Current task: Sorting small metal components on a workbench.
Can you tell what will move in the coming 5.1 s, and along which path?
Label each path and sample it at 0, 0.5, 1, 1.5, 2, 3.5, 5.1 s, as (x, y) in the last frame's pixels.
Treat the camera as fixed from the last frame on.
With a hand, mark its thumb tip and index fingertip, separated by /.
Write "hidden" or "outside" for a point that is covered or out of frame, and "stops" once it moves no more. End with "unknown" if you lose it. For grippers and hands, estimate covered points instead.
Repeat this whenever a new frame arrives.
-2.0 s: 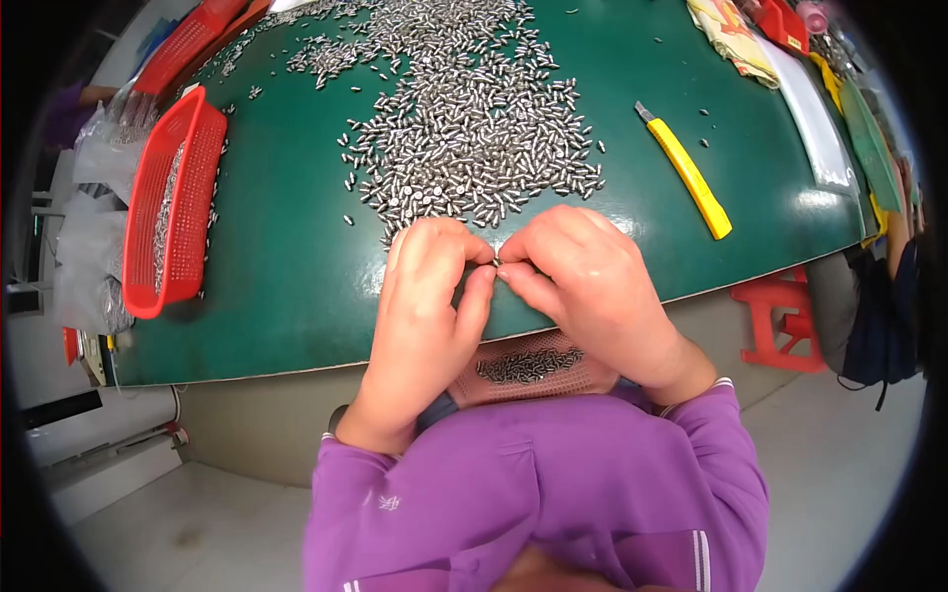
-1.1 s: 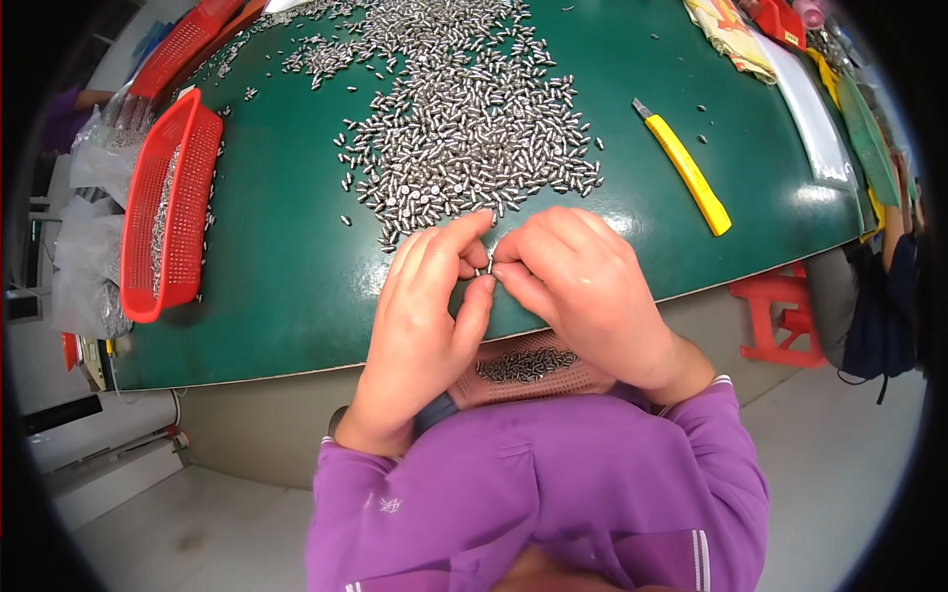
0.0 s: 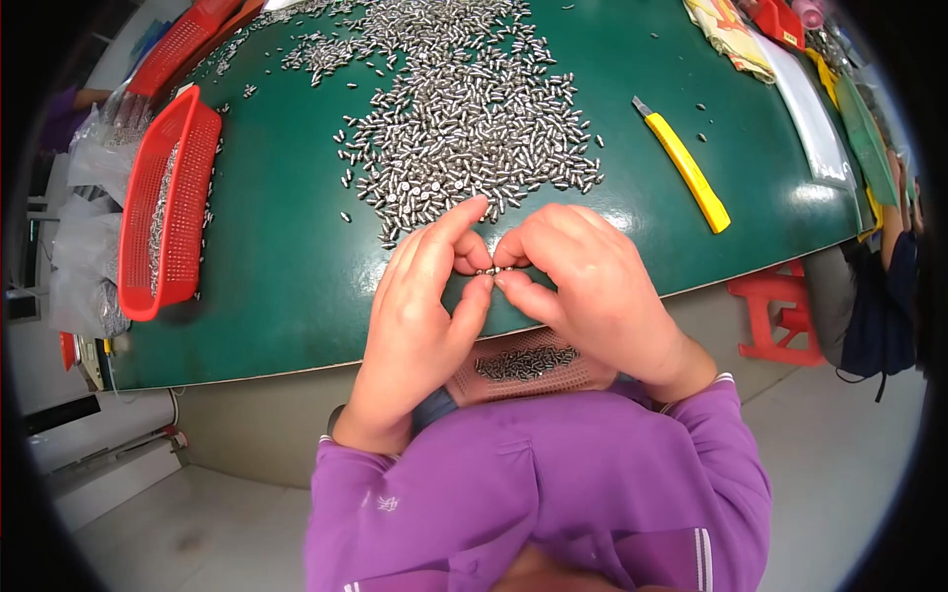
bunch of small metal pellets: hidden hidden (491, 216) (490, 266) (492, 265) (494, 273) hidden
left hand: (475, 280)/(481, 204) (433, 271)/(413, 175) (469, 241)/(464, 154) (473, 275)/(475, 187) (482, 276)/(466, 183) (463, 276)/(471, 191) (483, 268)/(488, 183)
right hand: (512, 280)/(518, 261) (492, 292)/(493, 264) (523, 240)/(516, 211) (516, 275)/(519, 261) (516, 277)/(520, 256) (501, 286)/(508, 265) (522, 265)/(520, 246)

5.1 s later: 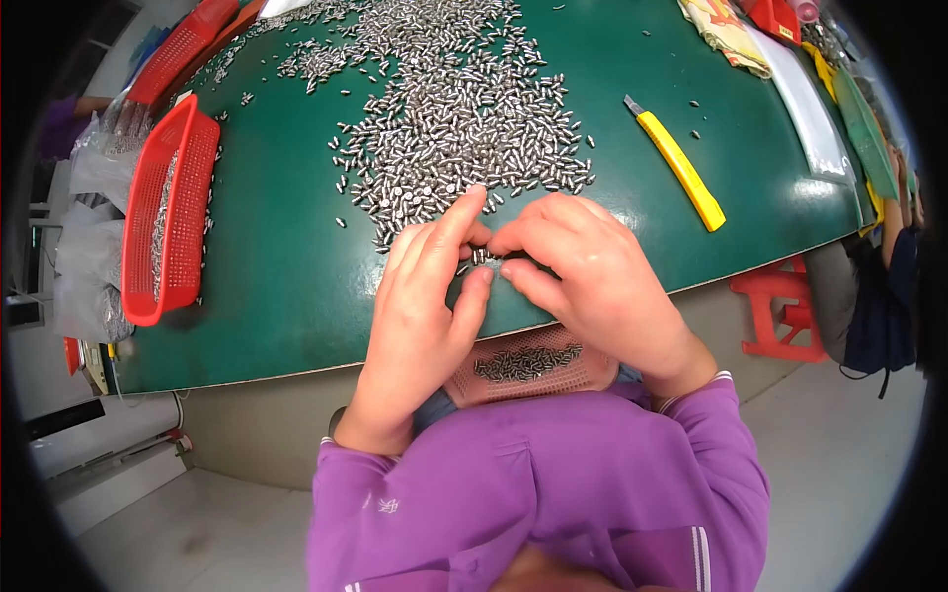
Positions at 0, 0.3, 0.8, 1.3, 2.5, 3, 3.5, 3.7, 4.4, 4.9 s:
bunch of small metal pellets: (483, 258) (486, 263) (492, 265) (500, 264) (499, 269) (496, 273) (496, 269) (507, 314) hidden hidden
bunch of small metal pellets: hidden hidden hidden hidden hidden hidden hidden (464, 269) (479, 278) (481, 279)
left hand: (476, 270)/(478, 186) (475, 271)/(487, 201) (484, 272)/(479, 258) (482, 276)/(476, 262) (485, 277)/(474, 264) (481, 280)/(474, 268) (468, 285)/(471, 267) (464, 289)/(470, 245) (464, 289)/(478, 244) (473, 291)/(482, 252)
right hand: (515, 266)/(512, 248) (514, 269)/(513, 253) (517, 274)/(517, 259) (528, 270)/(534, 258) (514, 276)/(521, 261) (515, 280)/(515, 266) (500, 279)/(509, 264) (517, 316)/(519, 299) (502, 285)/(512, 273) (505, 286)/(523, 280)

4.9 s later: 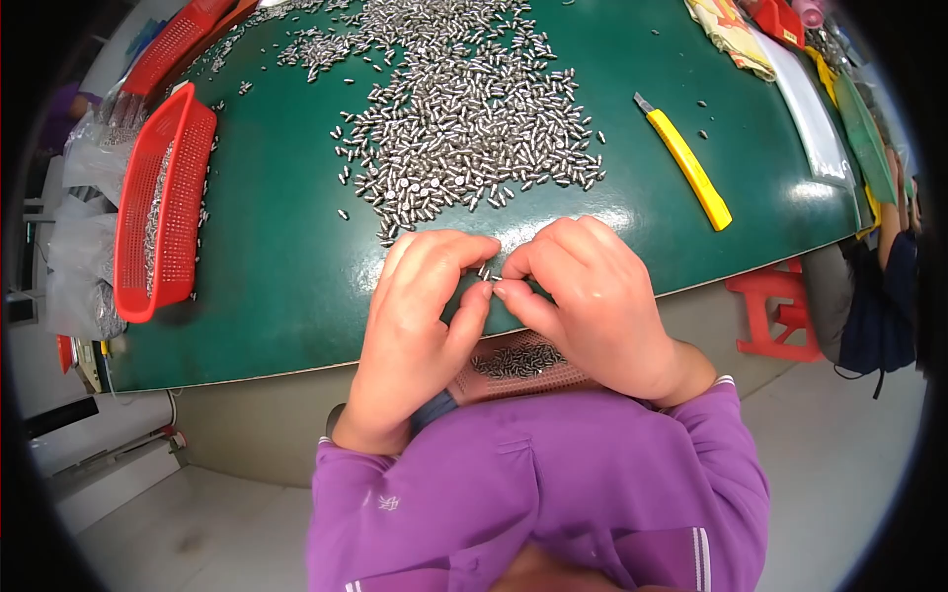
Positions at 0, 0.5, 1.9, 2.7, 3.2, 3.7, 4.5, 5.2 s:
bunch of small metal pellets: (487, 275) (483, 277) (487, 281) (500, 326) hidden hidden hidden hidden
bunch of small metal pellets: hidden hidden hidden hidden (481, 212) (483, 257) (486, 268) (488, 272)
left hand: (478, 287)/(490, 247) (474, 290)/(477, 250) (469, 287)/(465, 263) (485, 333)/(487, 308) (469, 242)/(457, 160) (476, 272)/(468, 187) (478, 281)/(482, 204) (471, 279)/(485, 219)
right hand: (512, 282)/(531, 277) (507, 287)/(522, 276) (498, 289)/(508, 274) (521, 326)/(526, 316) (509, 228)/(502, 206) (510, 267)/(507, 244) (517, 276)/(520, 262) (520, 282)/(523, 274)

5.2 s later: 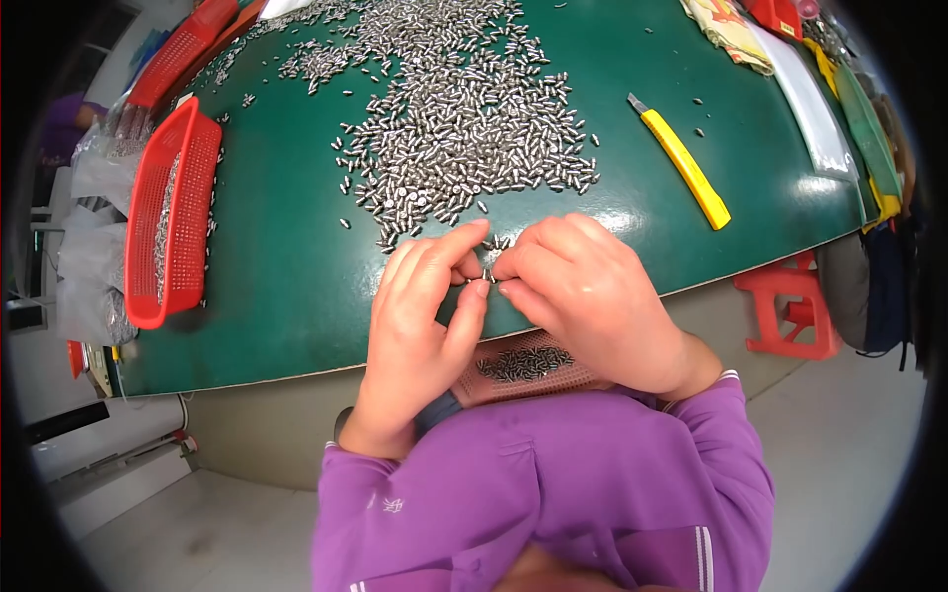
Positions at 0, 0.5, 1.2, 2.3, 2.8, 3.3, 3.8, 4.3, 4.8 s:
left hand: (470, 284)/(481, 225) (475, 289)/(462, 198) (475, 291)/(471, 206) (477, 294)/(473, 208) (485, 353)/(499, 260) (480, 258)/(471, 181) (479, 264)/(486, 192) (477, 272)/(481, 202) (475, 271)/(463, 182)
right hand: (517, 286)/(519, 278) (522, 280)/(495, 253) (504, 295)/(496, 254) (501, 288)/(492, 247) (537, 339)/(519, 312) (515, 256)/(521, 245) (519, 259)/(524, 248) (518, 260)/(521, 249) (516, 260)/(516, 250)

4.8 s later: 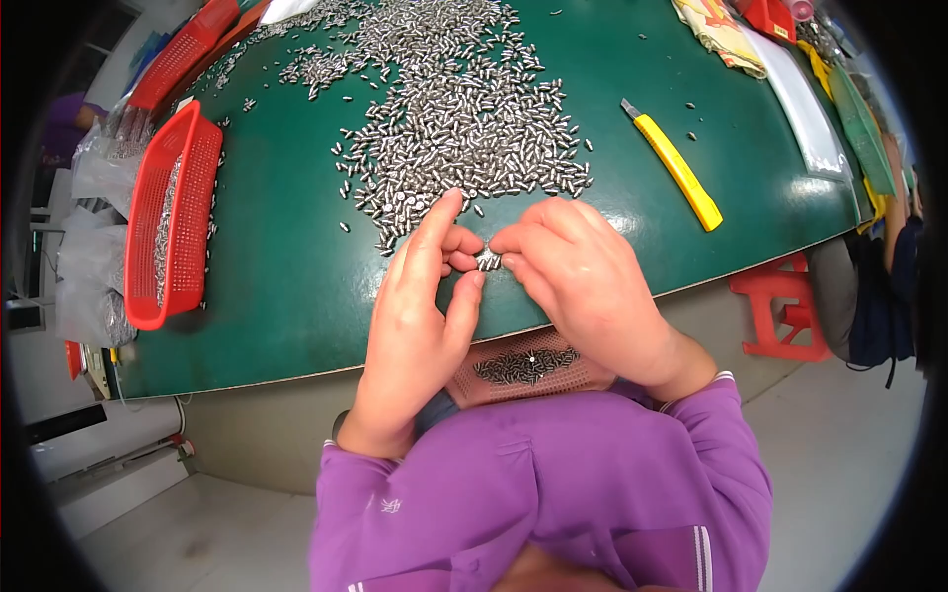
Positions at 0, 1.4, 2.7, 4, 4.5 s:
left hand: (471, 274)/(459, 186) (479, 348)/(491, 269) (470, 277)/(457, 197) (475, 281)/(477, 210) (480, 282)/(470, 200)
right hand: (511, 263)/(511, 253) (524, 338)/(516, 311) (514, 274)/(511, 256) (508, 280)/(519, 272) (511, 273)/(503, 256)

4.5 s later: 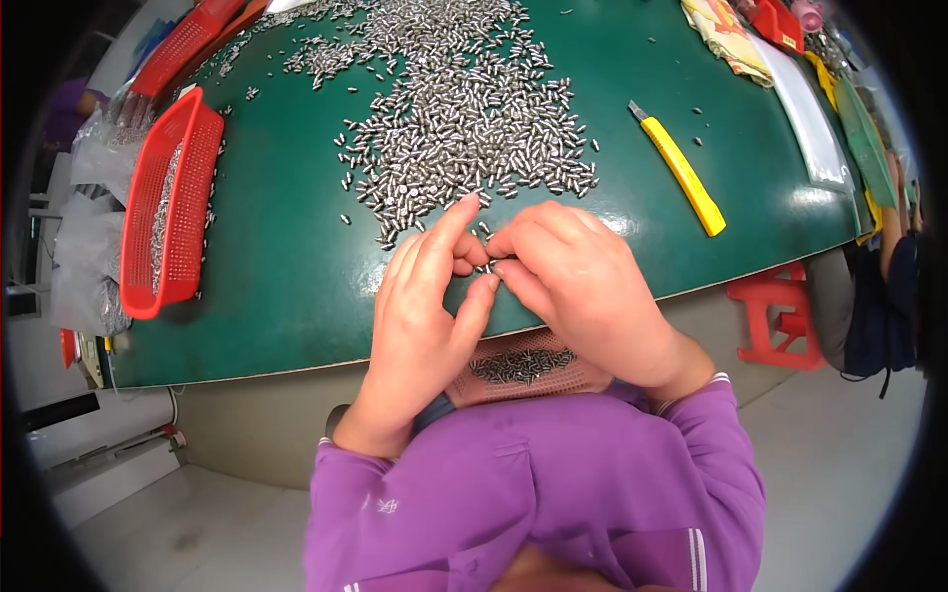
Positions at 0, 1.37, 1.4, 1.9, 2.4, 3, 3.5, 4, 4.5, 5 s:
bunch of small metal pellets: hidden hidden hidden hidden (480, 232) (479, 243) (479, 254) (480, 257) (481, 261) (478, 266)
left hand: (481, 279)/(475, 196) (481, 280)/(475, 199) (481, 280)/(475, 200) (475, 285)/(456, 187) (436, 282)/(406, 179) (468, 253)/(476, 178) (465, 268)/(464, 196) (458, 267)/(448, 180) (457, 265)/(435, 176) (465, 272)/(434, 177)
right hand: (513, 271)/(506, 254) (508, 272)/(494, 219) (507, 273)/(492, 221) (507, 280)/(487, 233) (487, 294)/(484, 274) (505, 255)/(493, 232) (496, 267)/(517, 250) (496, 265)/(504, 252) (502, 277)/(497, 252) (495, 275)/(497, 259)

